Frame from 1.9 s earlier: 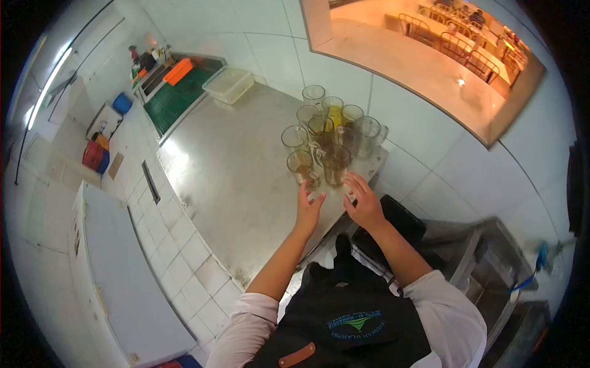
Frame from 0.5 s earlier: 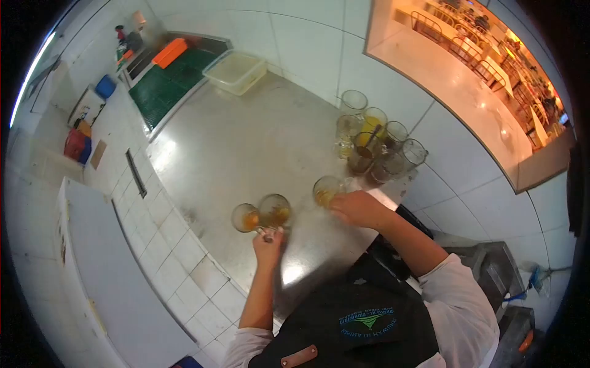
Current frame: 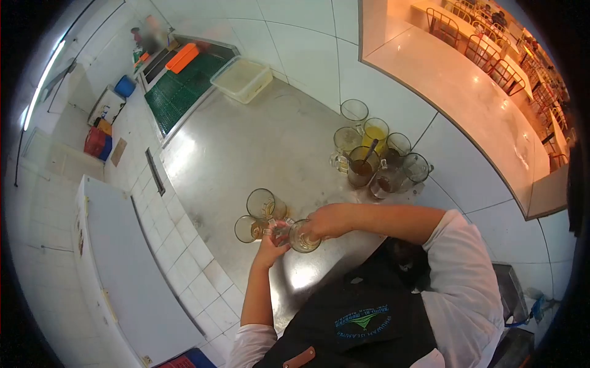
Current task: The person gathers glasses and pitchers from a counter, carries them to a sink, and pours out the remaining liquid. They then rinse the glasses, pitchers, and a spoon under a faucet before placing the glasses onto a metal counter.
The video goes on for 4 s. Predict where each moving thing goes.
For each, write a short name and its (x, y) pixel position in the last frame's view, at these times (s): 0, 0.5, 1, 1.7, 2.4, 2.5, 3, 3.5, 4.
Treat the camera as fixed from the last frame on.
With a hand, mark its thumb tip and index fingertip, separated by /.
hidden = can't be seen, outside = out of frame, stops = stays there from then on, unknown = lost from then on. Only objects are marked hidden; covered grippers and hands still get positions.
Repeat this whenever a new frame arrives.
glass mug with amber dregs: (249, 229) (244, 230) (215, 220) (228, 218) (236, 217) (228, 209) (224, 210) (230, 224) (231, 227)
clear glass mug: (265, 205) (260, 202) (216, 182) (227, 191) (222, 184) (215, 181) (222, 185) (227, 198) (228, 200)
clear glass mug: (303, 236) (304, 236) (257, 185) (258, 183) (252, 169) (245, 163) (248, 167) (250, 178) (250, 182)
glass mug with yellow dregs: (348, 143) (348, 143) (327, 156) (283, 201) (277, 180) (269, 174) (270, 182) (271, 193) (272, 197)
glass mug with brown dregs: (354, 114) (354, 114) (354, 114) (354, 114) (352, 121) (339, 125) (286, 206) (284, 219) (280, 225)
glass mug of brown tea: (361, 166) (361, 166) (361, 166) (361, 166) (361, 166) (361, 166) (361, 166) (361, 166) (350, 160)
left hand: (292, 243)/(283, 227) (285, 222)/(279, 225) (238, 193)/(235, 197) (273, 215)/(255, 202) (257, 188)/(248, 189) (249, 181)/(241, 183) (260, 197)/(250, 192) (268, 216)/(258, 201) (264, 209)/(256, 207)
right hand: (325, 239)/(322, 236) (321, 190)/(305, 184) (313, 148)/(311, 149) (275, 196)/(280, 187) (343, 110)/(340, 112) (331, 114)/(328, 116) (294, 199)/(291, 192) (294, 217)/(301, 205) (346, 181)/(353, 178)

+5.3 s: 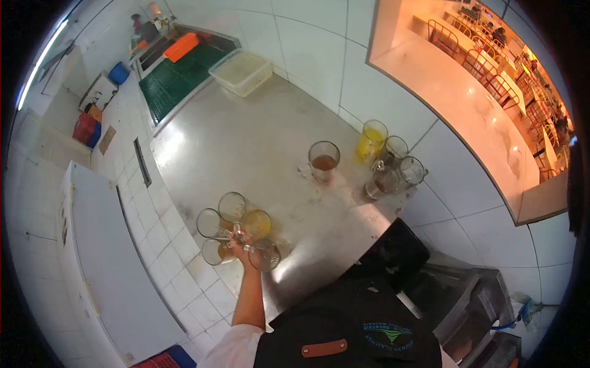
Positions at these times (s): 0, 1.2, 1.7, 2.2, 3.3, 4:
glass mug of brown tea: (324, 161) (324, 161) (323, 162) (321, 144) (319, 149) (319, 149)
glass mug with dark dregs: (382, 182) (382, 182) (382, 182) (382, 182) (385, 185) (364, 172)
right hand: (454, 305)/(452, 308) (386, 247)/(389, 236) (315, 171)/(310, 158) (331, 161)/(312, 158) (390, 181)/(380, 178) (367, 178)/(371, 159)

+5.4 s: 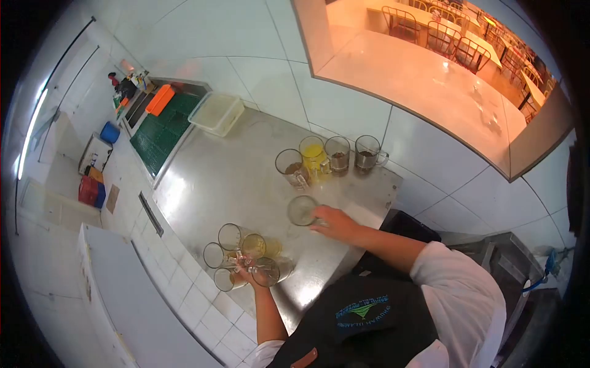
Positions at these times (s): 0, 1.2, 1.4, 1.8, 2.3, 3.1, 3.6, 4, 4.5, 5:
glass mug with amber dregs: (227, 279) (227, 278) (226, 279) (227, 282) (227, 283) (225, 281) (219, 273) (357, 304) (514, 285) (516, 297)
glass mug with yellow dregs: (254, 246) (255, 245) (255, 244) (255, 245) (255, 246) (251, 249) (266, 250) (308, 277) (361, 310) (407, 333)
glass mug with brown dregs: (265, 271) (267, 270) (269, 266) (270, 267) (270, 269) (266, 275) (269, 269) (287, 283) (470, 326) (480, 334)
glass mug of brown tea: (292, 168) (292, 168) (292, 168) (292, 168) (289, 166) (292, 180) (365, 284) outside outside outside
glass mug of yellow juice: (313, 154) (313, 154) (313, 154) (313, 154) (310, 154) (308, 160) (376, 257) (461, 362) outside outside
glass mug with dark dregs: (337, 155) (337, 155) (337, 155) (337, 155) (335, 154) (333, 154) (402, 244) outside outside outside
glass mug with dark dregs: (367, 154) (367, 154) (367, 154) (367, 154) (339, 187) (350, 173) (424, 255) outside outside hidden
empty glass mug: (302, 211) (276, 193) (276, 193) (276, 193) (279, 193) (305, 205) (382, 307) outside outside outside
left hand: (243, 261)/(242, 256) (239, 259)/(244, 256) (241, 260)/(244, 257) (243, 262)/(244, 257) (251, 268)/(241, 262) (243, 266)/(240, 259) (251, 258)/(244, 251) (294, 268)/(289, 254) (493, 307)/(495, 302) (498, 319)/(500, 314)
right hand: (312, 229)/(313, 216) (316, 209)/(330, 179) (295, 203)/(324, 171) (298, 195)/(323, 168) (301, 185)/(322, 165) (315, 184)/(323, 174) (385, 280)/(394, 266) outside outside outside

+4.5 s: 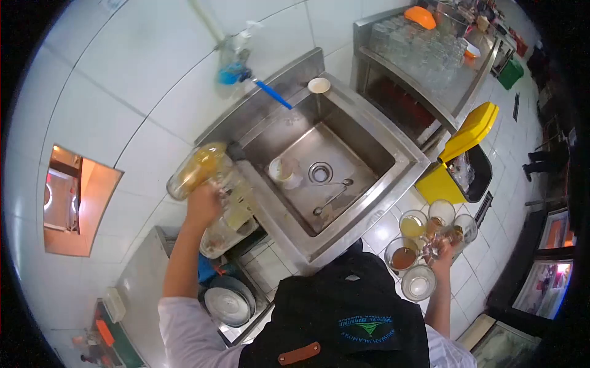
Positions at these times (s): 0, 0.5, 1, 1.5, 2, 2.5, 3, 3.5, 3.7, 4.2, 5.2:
glass mug with amber dregs: (194, 172) (241, 147) (199, 263) (228, 296) (223, 293) (251, 319) (254, 323) (252, 309) (255, 313) (268, 325) (235, 343)
clear glass mug: hidden hidden (216, 240) (239, 279) (234, 271) (263, 299) (266, 303) (263, 289) (263, 292) (273, 304) (239, 324)
clear glass mug: hidden hidden (243, 241) (261, 273) (259, 266) (287, 291) (292, 297) (287, 281) (287, 284) (292, 294) (255, 314)
glass mug with yellow dregs: (190, 313) (216, 295) (255, 266) (273, 290) (273, 285) (302, 304) (309, 311) (305, 296) (306, 299) (312, 304) (271, 325)
glass mug with brown dregs: (226, 235) (268, 209) (253, 298) (276, 316) (278, 312) (305, 327) (309, 336) (306, 323) (306, 324) (317, 330) (274, 347)
glass mug of brown tea: (402, 255) (421, 228) (385, 175) (362, 163) (309, 155) (297, 148) (294, 143) stops
glass mug of yellow juice: (414, 225) (428, 203) (387, 141) (350, 139) (325, 139) (307, 139) stops
glass mug with dark dregs: (441, 216) (450, 190) (404, 117) (379, 109) (342, 121) (320, 129) stops
glass mug with dark dregs: (464, 230) (474, 194) hidden hidden hidden hidden (333, 134) (336, 138) (342, 147) stops
empty glass mug: (419, 282) (440, 252) (424, 173) (393, 152) (319, 169) (311, 162) (306, 159) (314, 162) stops
metal spoon: (334, 184) (334, 184) (334, 184) (334, 184) (334, 184) (334, 184) (334, 184) (334, 184) (334, 184) (316, 199) (317, 199)
left hand: (218, 198)/(217, 193) (264, 175)/(261, 170) (233, 270)/(230, 266) (259, 298)/(253, 294) (255, 290)/(253, 289) (279, 313)/(282, 313) (292, 319)/(285, 318) (285, 304)/(281, 301) (287, 308)/(286, 303) (299, 314)/(295, 312) (261, 336)/(256, 333)
right hand: (425, 250)/(432, 245) (444, 224)/(448, 211) (408, 159)/(404, 149) (388, 142)/(381, 137) (333, 160)/(330, 151) (316, 145)/(316, 143) (313, 141)/(314, 136) (322, 151)/(322, 145) (335, 158)/(337, 157) (318, 201)/(314, 199) (330, 189)/(330, 186)

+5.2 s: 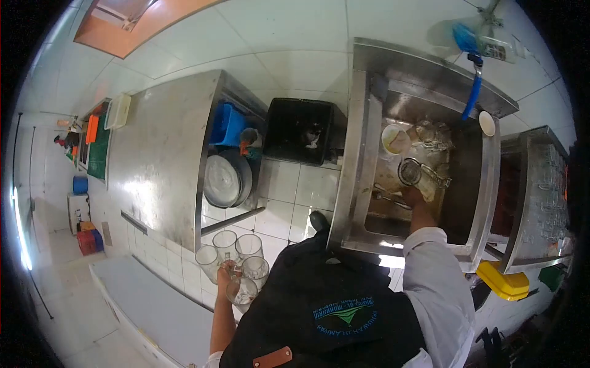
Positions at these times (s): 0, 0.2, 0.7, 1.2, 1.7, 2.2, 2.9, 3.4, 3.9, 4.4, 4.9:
glass mug with amber dregs: (208, 260) (203, 258) (216, 241) (224, 259) (249, 288) (250, 318) (423, 199) (404, 213) (409, 227) (375, 209) (389, 199)
clear glass mug: (226, 245) (220, 242) (236, 229) (243, 245) (265, 270) (261, 286) hidden hidden hidden hidden hidden
clear glass mug: (249, 247) (241, 244) (258, 235) (265, 250) (287, 268) (284, 274) hidden hidden hidden hidden hidden
glass mug with yellow dregs: (255, 269) (248, 265) (260, 257) (269, 271) hidden hidden hidden hidden (404, 281) hidden hidden
glass mug with brown dregs: (242, 291) (235, 286) (246, 277) (256, 289) hidden hidden (408, 282) (366, 293) (344, 291) (343, 286) (375, 278)
left hand: (238, 271)/(235, 265) (232, 268)/(229, 262) (242, 256)/(240, 251) (251, 269)/(251, 266) (279, 292)/(277, 289) (282, 308)/(279, 307) (430, 248)/(432, 238) (396, 266)/(402, 256) (384, 272)/(394, 265) (381, 262)/(387, 250) (399, 249)/(403, 236)
right hand: (401, 194)/(403, 190) (407, 191)/(409, 189) (386, 129)/(384, 138) (295, 119)/(303, 111) (399, 140)/(404, 129) (375, 142)/(375, 141) (444, 204)/(436, 192) (421, 240)/(410, 211) (413, 251)/(411, 230) (413, 282)/(409, 275) (458, 267)/(447, 261)

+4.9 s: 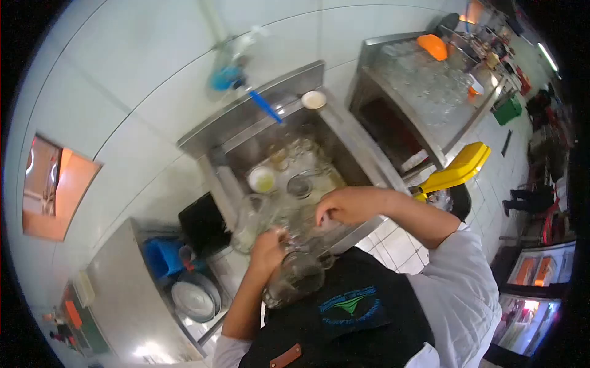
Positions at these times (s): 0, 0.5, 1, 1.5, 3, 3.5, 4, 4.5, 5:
glass mug with amber dregs: (249, 224) (291, 202) (297, 197) (294, 195) (224, 232) (226, 241) (252, 227) (254, 224) (260, 189)
clear glass mug: hidden hidden hidden hidden (248, 211) (246, 220) (273, 205) (277, 202) hidden
glass mug with yellow dregs: hidden hidden hidden (344, 179) (276, 220) (274, 223) (303, 205) (306, 202) (310, 172)
glass mug with brown dregs: (294, 279) (341, 246) (356, 230) (361, 227) (274, 272) (282, 273) (311, 256) (312, 257) (299, 227)
faucet with blue hose: (265, 105) (265, 105) (265, 105) (265, 105) (265, 105) (265, 105) (265, 105) (246, 85) (258, 114)
left hand: (290, 246)/(287, 237) (327, 216)/(322, 211) (336, 205)/(330, 201) (338, 199)/(332, 196) (262, 243)/(256, 237) (266, 246)/(258, 243) (293, 234)/(285, 227) (295, 228)/(287, 223) (289, 187)/(293, 186)
right hand: (335, 219)/(321, 223) (361, 228)/(355, 234) (355, 251)/(352, 252) (360, 241)/(355, 247) (224, 106)/(226, 102) (267, 95)/(268, 93) (279, 123)/(279, 126) (241, 89)/(243, 79) (251, 108)/(254, 115)

